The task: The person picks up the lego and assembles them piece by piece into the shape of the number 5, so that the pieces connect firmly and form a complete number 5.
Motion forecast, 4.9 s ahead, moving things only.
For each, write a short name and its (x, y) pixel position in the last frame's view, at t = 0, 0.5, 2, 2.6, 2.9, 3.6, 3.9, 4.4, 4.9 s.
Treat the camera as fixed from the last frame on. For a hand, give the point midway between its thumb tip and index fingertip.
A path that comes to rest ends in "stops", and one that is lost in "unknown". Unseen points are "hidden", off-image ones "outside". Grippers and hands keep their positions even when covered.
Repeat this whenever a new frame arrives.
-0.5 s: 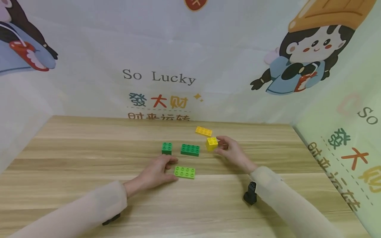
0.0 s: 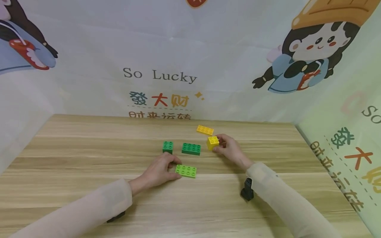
yellow square brick: (213, 143) (213, 144) (195, 164) (194, 165) stops
right hand: (208, 141) (209, 143) (192, 162) (189, 163) stops

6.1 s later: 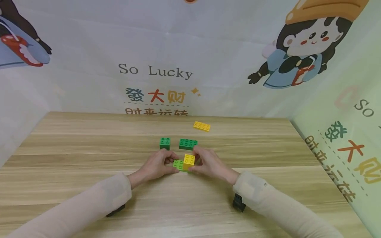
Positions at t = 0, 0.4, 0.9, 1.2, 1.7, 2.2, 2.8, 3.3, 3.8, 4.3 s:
right hand: (186, 161) (186, 162) (186, 162) (187, 162) (185, 157) (184, 160) (185, 160) (185, 160) (184, 159) (190, 145)

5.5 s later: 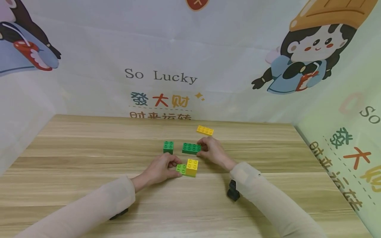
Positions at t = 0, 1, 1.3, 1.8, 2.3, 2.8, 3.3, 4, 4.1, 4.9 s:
long dark green brick: (192, 149) (193, 151) (191, 154) (189, 156) (189, 158) (188, 159) stops
right hand: (192, 147) (195, 153) (193, 156) (192, 157) (191, 158) stops

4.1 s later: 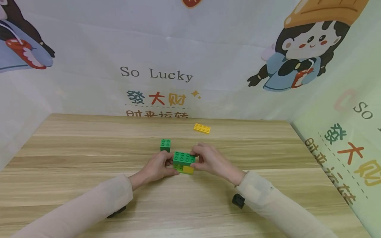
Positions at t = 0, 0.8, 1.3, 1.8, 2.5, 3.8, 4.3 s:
left hand: (175, 165) (174, 165) (175, 165) (174, 165) (157, 146) (163, 145) (162, 144)

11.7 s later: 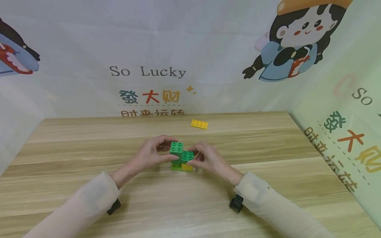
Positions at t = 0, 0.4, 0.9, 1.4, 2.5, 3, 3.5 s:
right hand: (184, 156) (184, 156) (184, 156) (184, 156) (190, 140) (198, 124) (194, 123)

